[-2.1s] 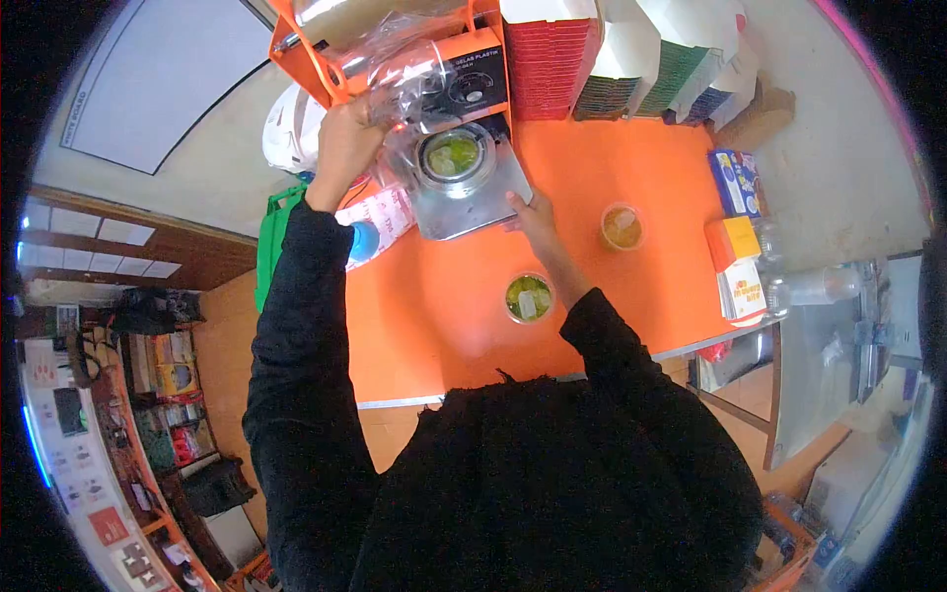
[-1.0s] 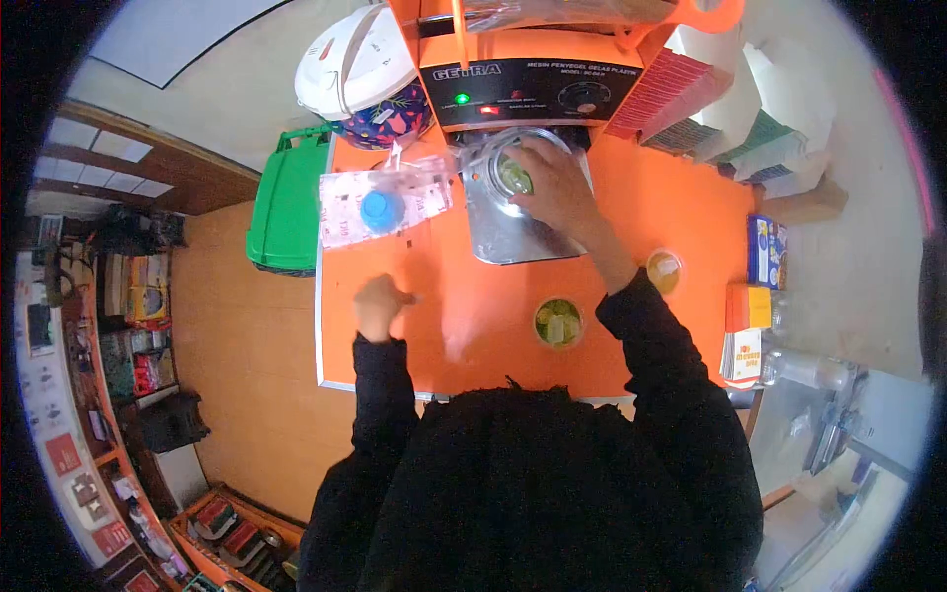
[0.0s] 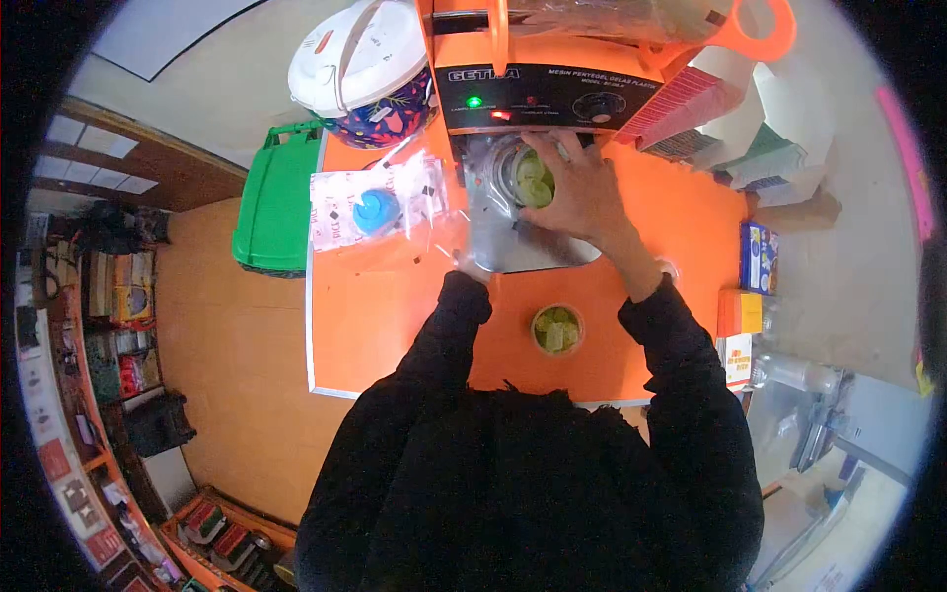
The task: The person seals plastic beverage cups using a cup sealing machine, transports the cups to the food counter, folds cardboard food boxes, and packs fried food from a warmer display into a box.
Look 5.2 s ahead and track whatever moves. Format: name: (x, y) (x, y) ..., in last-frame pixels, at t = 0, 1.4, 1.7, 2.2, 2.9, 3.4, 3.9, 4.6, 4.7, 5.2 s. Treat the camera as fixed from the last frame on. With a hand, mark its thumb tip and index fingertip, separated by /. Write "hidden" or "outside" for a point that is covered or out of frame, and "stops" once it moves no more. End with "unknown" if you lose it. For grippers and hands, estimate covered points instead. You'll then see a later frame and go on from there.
plastic cup of green iced drink: (534, 178) (631, 233) stops
plastic cup of green iced drink: (556, 329) (545, 331) (573, 334) (542, 172) (537, 179) (529, 139) hidden hidden hidden hidden
sliding metal cup tray: (530, 241) (530, 241) (530, 241) (530, 241) (529, 240) (522, 191) (512, 151) (525, 146) stops
clear plastic sealing film: (436, 237) (471, 277) (458, 220) (419, 202) (414, 177) (426, 132) (422, 130) (472, 210) (492, 230) (502, 253)
left hand: (481, 211)/(499, 201) (496, 244)/(432, 199) (476, 197)/(434, 163) (430, 168)/(441, 165) (399, 129)/(427, 123) (393, 116)/(436, 116) (394, 117)/(426, 115) (458, 192)/(474, 184) (489, 214)/(499, 201) (484, 241)/(489, 227)
right hand: (536, 212)/(533, 138) (551, 356)/(548, 304) (582, 364)/(577, 302) (544, 204)/(557, 132) (516, 276)/(554, 219) (523, 228)/(532, 197) (519, 168)/(529, 144) (548, 158)/(547, 151) (542, 150)/(510, 162) (506, 176)/(498, 173)

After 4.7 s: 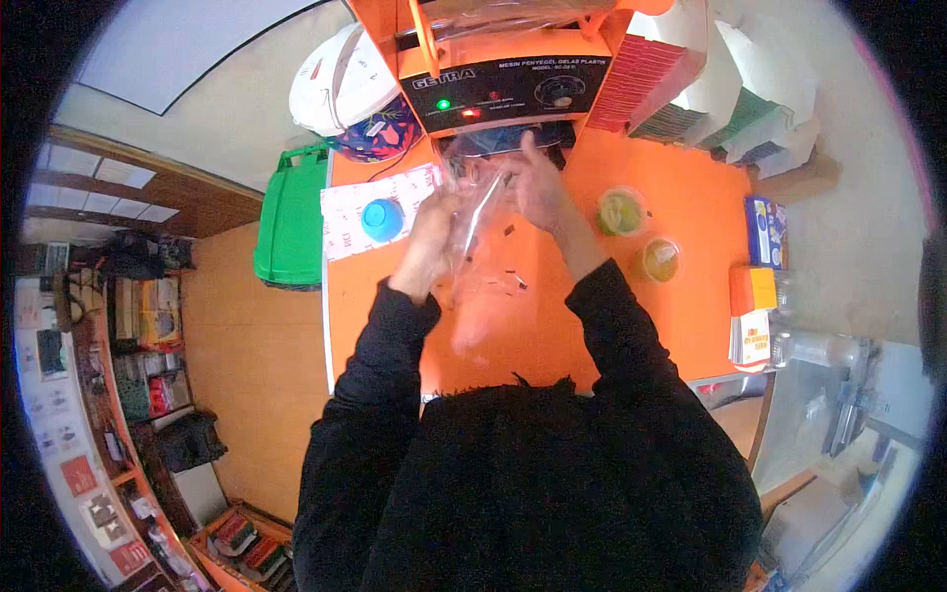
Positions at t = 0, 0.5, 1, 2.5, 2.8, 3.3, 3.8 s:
clear plastic sealing film: (476, 219) (488, 240) (503, 239) (531, 255) (537, 255) (548, 269) (545, 262)
left hand: (468, 202)/(477, 191) (469, 229)/(474, 217) (493, 231)/(477, 197) (532, 180)/(545, 180) (526, 194)/(545, 196) (529, 209)/(536, 209) (512, 241)/(523, 241)
right hand: (516, 141)/(491, 157) (483, 168)/(477, 167) (503, 154)/(506, 162) (533, 214)/(528, 205) (540, 212)/(535, 223) (572, 221)/(568, 232) (543, 178)/(535, 185)

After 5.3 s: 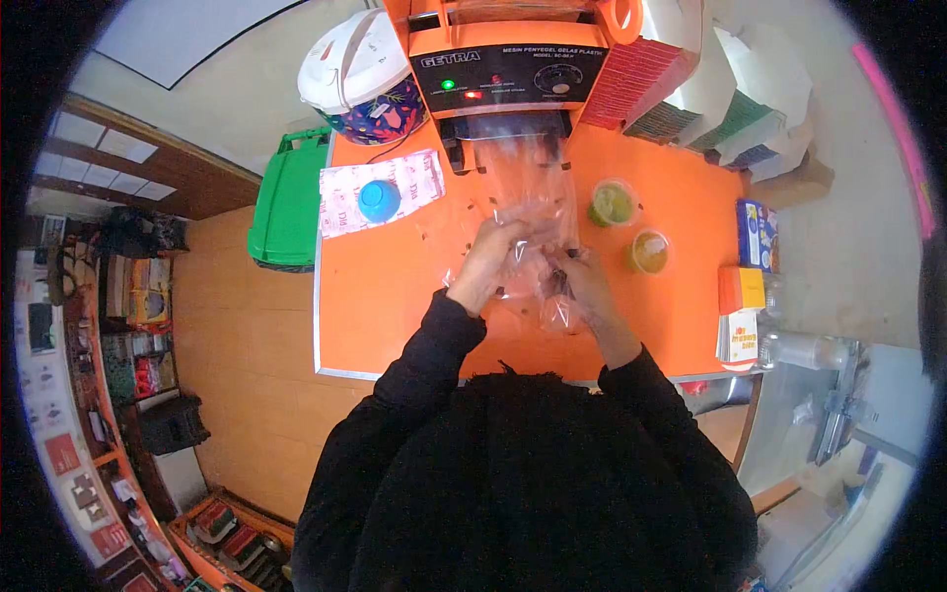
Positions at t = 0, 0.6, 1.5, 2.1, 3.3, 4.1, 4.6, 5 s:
clear plastic sealing film: (533, 237) (529, 218) (534, 217) (528, 210) (523, 220) stops
left hand: (531, 221)/(543, 204) (526, 217)/(541, 199) (527, 222)/(544, 204) (529, 228)/(547, 204) (525, 242)/(539, 227) (528, 243)/(544, 225) (533, 238)/(544, 222) (529, 229)/(543, 221)
right hand: (550, 246)/(543, 255) (618, 82)/(614, 103) (535, 146)/(520, 156) (554, 157)/(559, 167) outside outside outside outside

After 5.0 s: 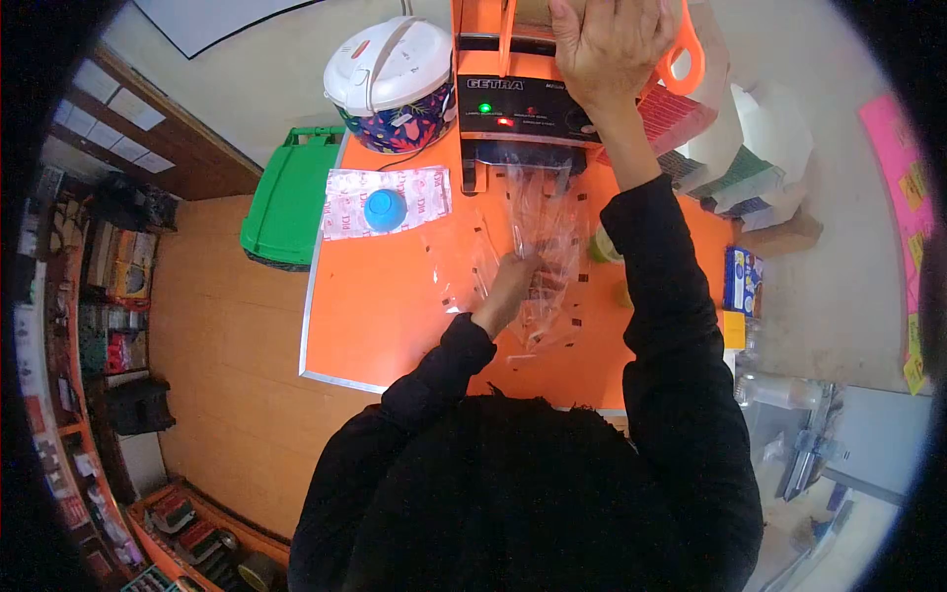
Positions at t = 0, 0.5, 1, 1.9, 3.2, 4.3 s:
roll of sealing film with brown core: (559, 12) (562, 14) (576, 21) (576, 5) (568, 35) (596, 33)
left hand: (541, 258)/(553, 251) (539, 289)/(554, 277) (537, 262)/(553, 251) (528, 270)/(542, 268) (534, 270)/(552, 265) (531, 285)/(543, 280)
right hand: outside outside outside outside outside (577, 61)/(623, 60)

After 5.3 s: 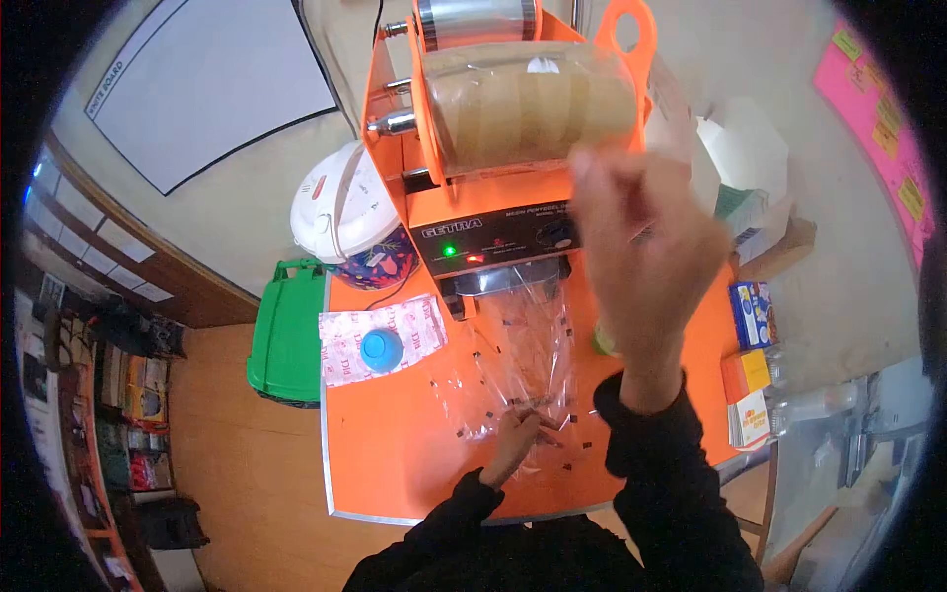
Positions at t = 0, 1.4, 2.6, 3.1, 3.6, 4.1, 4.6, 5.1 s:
clear plastic sealing film: (525, 363) (528, 377) hidden (524, 387) (531, 383) (536, 368) (529, 357) (530, 350)
roll of sealing film with brown core: (533, 107) (497, 101) (530, 110) stops
metal sealer lever with black grip: (577, 15) (577, 15) hidden outside (622, 3) outside outside (717, 26)
right hand: (576, 172)/(594, 182) (465, 72)/(490, 39) unknown

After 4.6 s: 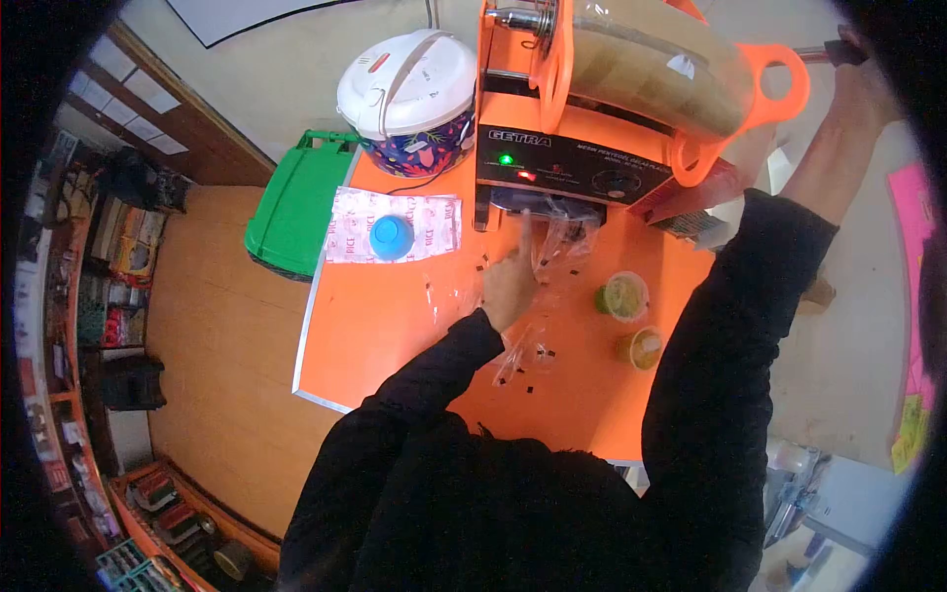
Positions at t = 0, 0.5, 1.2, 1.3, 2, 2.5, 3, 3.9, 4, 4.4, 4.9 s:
clear plastic sealing film: (542, 289) (543, 282) (543, 289) (543, 287) (522, 331) (526, 334) (537, 327) (536, 287) (537, 284) (537, 294) (539, 309)
metal sealer lever with black grip: (832, 53) (838, 86) (756, 283) (756, 281) (768, 296) (763, 294) (765, 291) (784, 251) (785, 247) outside hidden
left hand: (535, 268)/(522, 216) (517, 262)/(524, 214) (523, 256)/(530, 214) (521, 259)/(527, 217) (504, 369)/(525, 349) (511, 402)/(512, 365) (563, 265)/(495, 220) (524, 258)/(525, 262) (523, 259)/(526, 262) (523, 274)/(528, 269) (517, 311)/(524, 300)

